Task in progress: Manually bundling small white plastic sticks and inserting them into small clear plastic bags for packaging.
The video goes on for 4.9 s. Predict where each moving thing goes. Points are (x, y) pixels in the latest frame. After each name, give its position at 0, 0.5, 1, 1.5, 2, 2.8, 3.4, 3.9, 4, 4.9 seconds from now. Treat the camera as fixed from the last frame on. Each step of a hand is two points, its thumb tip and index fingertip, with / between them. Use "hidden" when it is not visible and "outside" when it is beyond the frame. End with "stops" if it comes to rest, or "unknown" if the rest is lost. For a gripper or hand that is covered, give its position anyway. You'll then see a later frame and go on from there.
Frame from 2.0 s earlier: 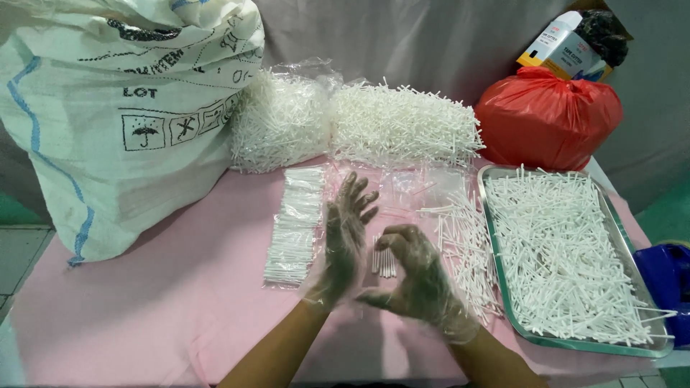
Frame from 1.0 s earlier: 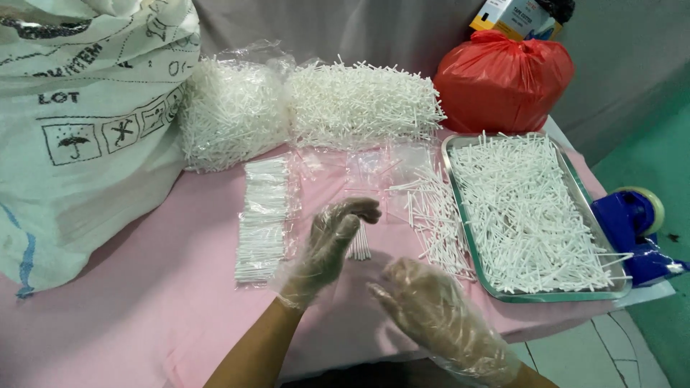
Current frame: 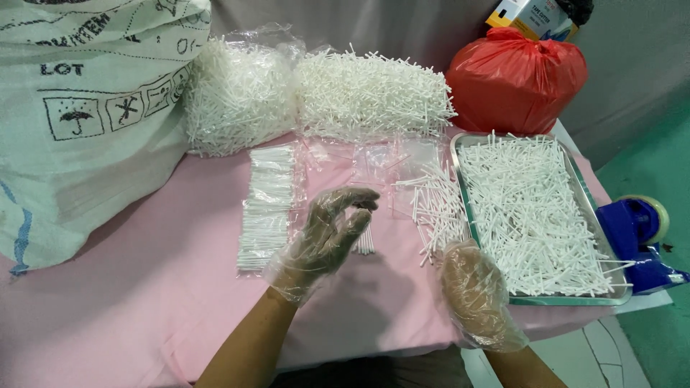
small bunch of white sticks: hidden hidden hidden hidden (443, 221) (441, 224) (420, 225) (419, 241) (419, 249) hidden
left hand: (372, 209)/(381, 197) (379, 211)/(383, 203) (391, 219)/(387, 208) (400, 227)/(392, 213) (435, 236)/(431, 205) (455, 220)/(456, 212) (428, 209)/(429, 213) (435, 228)/(430, 235) (448, 234)/(437, 231) (431, 243)/(430, 249)
right hand: (453, 302)/(450, 295) (443, 264)/(439, 261) (447, 234)/(446, 223) (442, 229)/(443, 219) (446, 225)/(448, 213) (440, 232)/(472, 189) (419, 241)/(458, 198) (412, 285)/(406, 262) (413, 286)/(411, 257) (415, 253)/(421, 232)

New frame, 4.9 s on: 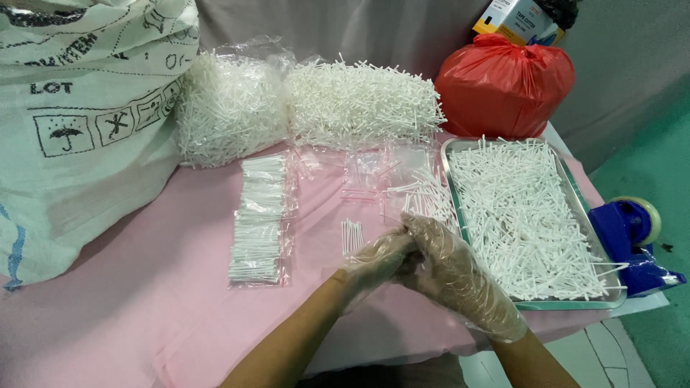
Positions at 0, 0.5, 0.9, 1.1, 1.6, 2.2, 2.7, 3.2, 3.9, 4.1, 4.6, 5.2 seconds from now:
small bunch of white sticks: hidden hidden (398, 218) (372, 220) (341, 209) (332, 211) (333, 212) (334, 212) (342, 224) (326, 204) (319, 196) (326, 203)
left hand: (422, 242)/(422, 248) (414, 243)/(411, 214) (390, 231)/(410, 205) (370, 226)/(388, 211) (351, 218)/(356, 217) (334, 214)/(339, 217) (339, 216)/(343, 218) (341, 214)/(347, 221) (345, 222)/(353, 231) (331, 206)/(340, 210) (324, 202)/(334, 208) (332, 210)/(341, 218)
right hand: (408, 254)/(413, 232) (431, 264)/(416, 244) (399, 240)/(393, 257) (371, 243)/(371, 265) (365, 219)/(370, 222) (336, 207)/(341, 207) (338, 212)/(337, 206) (350, 206)/(346, 201) (356, 235)/(370, 247) (368, 218)/(376, 233) (365, 228)/(382, 243) (387, 240)/(382, 242)

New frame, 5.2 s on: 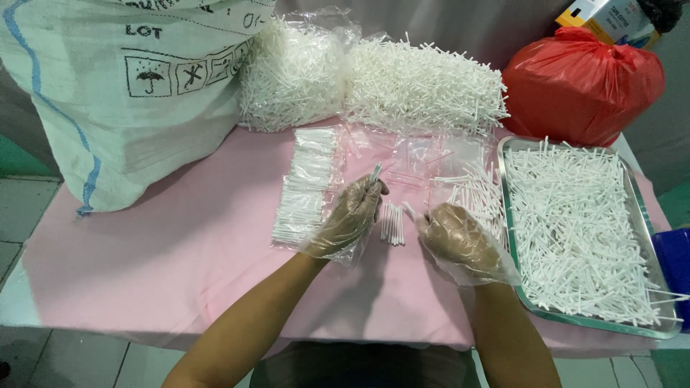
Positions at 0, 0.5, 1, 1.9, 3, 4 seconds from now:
small bunch of white sticks: (374, 179) (384, 186) (381, 183) (381, 186) (391, 199) (391, 198)
left hand: (379, 186)/(387, 196) (388, 192)/(393, 207) (388, 191)/(391, 204) (385, 191)/(390, 204) (391, 199)/(393, 221) (392, 197)/(395, 214)
right hand: (436, 222)/(430, 224) (417, 200)/(417, 217) (414, 198)/(417, 215) (411, 203)/(412, 214) (399, 194)/(396, 200) (419, 181)/(421, 187)

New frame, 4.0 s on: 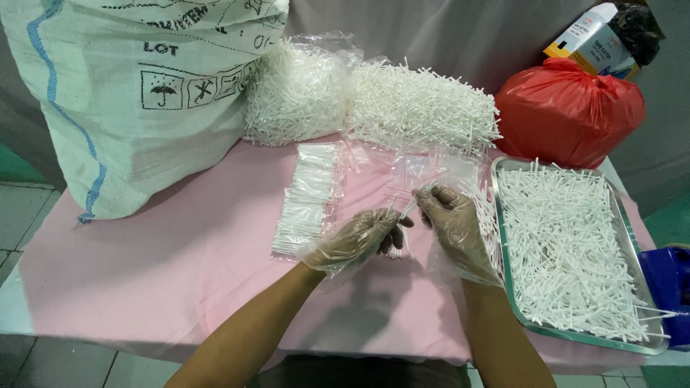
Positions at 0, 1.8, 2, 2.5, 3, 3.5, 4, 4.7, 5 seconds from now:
small bunch of white sticks: (392, 210) hidden hidden hidden (405, 198) (383, 196) (385, 198) stops
left hand: (394, 209)/(396, 227) (396, 218)/(396, 241) (395, 226)/(393, 244) (412, 225)/(407, 251) (396, 206)/(411, 196) (388, 203)/(396, 216) (390, 224)/(389, 227) (395, 206)/(394, 193) (393, 204)/(396, 204)
right hand: (419, 195)/(420, 201) (413, 216)/(410, 219) (412, 214)/(404, 208) (400, 210)/(401, 204) (433, 188)/(436, 191) (392, 209)/(397, 207) (402, 236)/(397, 230) (386, 221)/(393, 230) (429, 206)/(430, 212)

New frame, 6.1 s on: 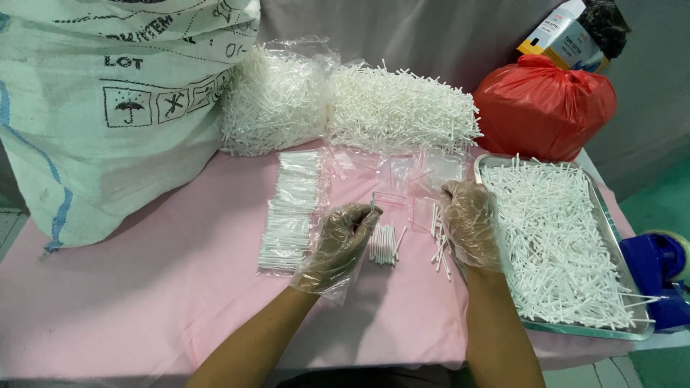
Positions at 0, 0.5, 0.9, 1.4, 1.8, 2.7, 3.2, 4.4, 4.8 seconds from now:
small bunch of white sticks: (373, 205) (374, 206) (376, 205) (371, 205) (372, 207) (379, 218) (375, 204) stops
left hand: (377, 214)/(380, 214) (379, 214)/(382, 215) (380, 213)/(381, 219) (377, 211)/(383, 211) (372, 212)/(378, 212) (362, 205)/(368, 204) (367, 208)/(372, 207) (372, 208)/(374, 211) (371, 209)/(377, 216)
right hand: (437, 198)/(440, 194) (439, 189)/(445, 186) (437, 182)/(441, 181) (402, 203)/(400, 205) (365, 208)/(366, 214) (384, 214)/(383, 213) (372, 212)/(373, 213) (434, 179)/(444, 188) (404, 202)/(407, 206)

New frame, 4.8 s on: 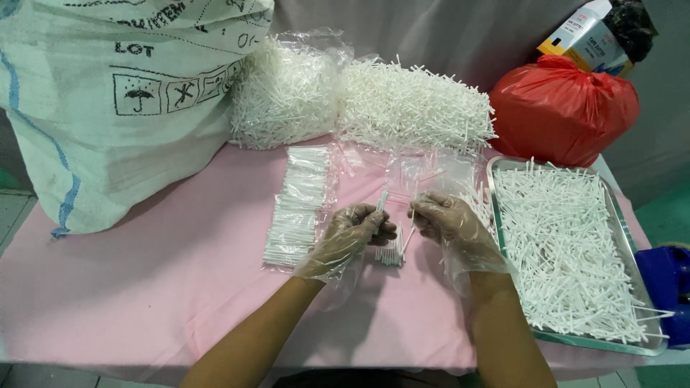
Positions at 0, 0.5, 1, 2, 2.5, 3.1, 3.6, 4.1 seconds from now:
small bunch of white sticks: (381, 206) (385, 209) (391, 209) (385, 210) (384, 233) hidden hidden hidden
left hand: (381, 211)/(387, 218) (384, 214)/(386, 216) (388, 217)/(386, 217) (396, 224)/(389, 216) (377, 239)/(382, 240) (348, 227)/(363, 219) (342, 239)/(354, 228) (400, 228)/(385, 213)
right hand: (415, 206)/(419, 210) (386, 211)/(387, 213) (379, 217)/(382, 217) (397, 211)/(399, 210) (401, 238)/(412, 241) (393, 241)/(395, 252) (403, 238)/(402, 250) (428, 213)/(430, 210)

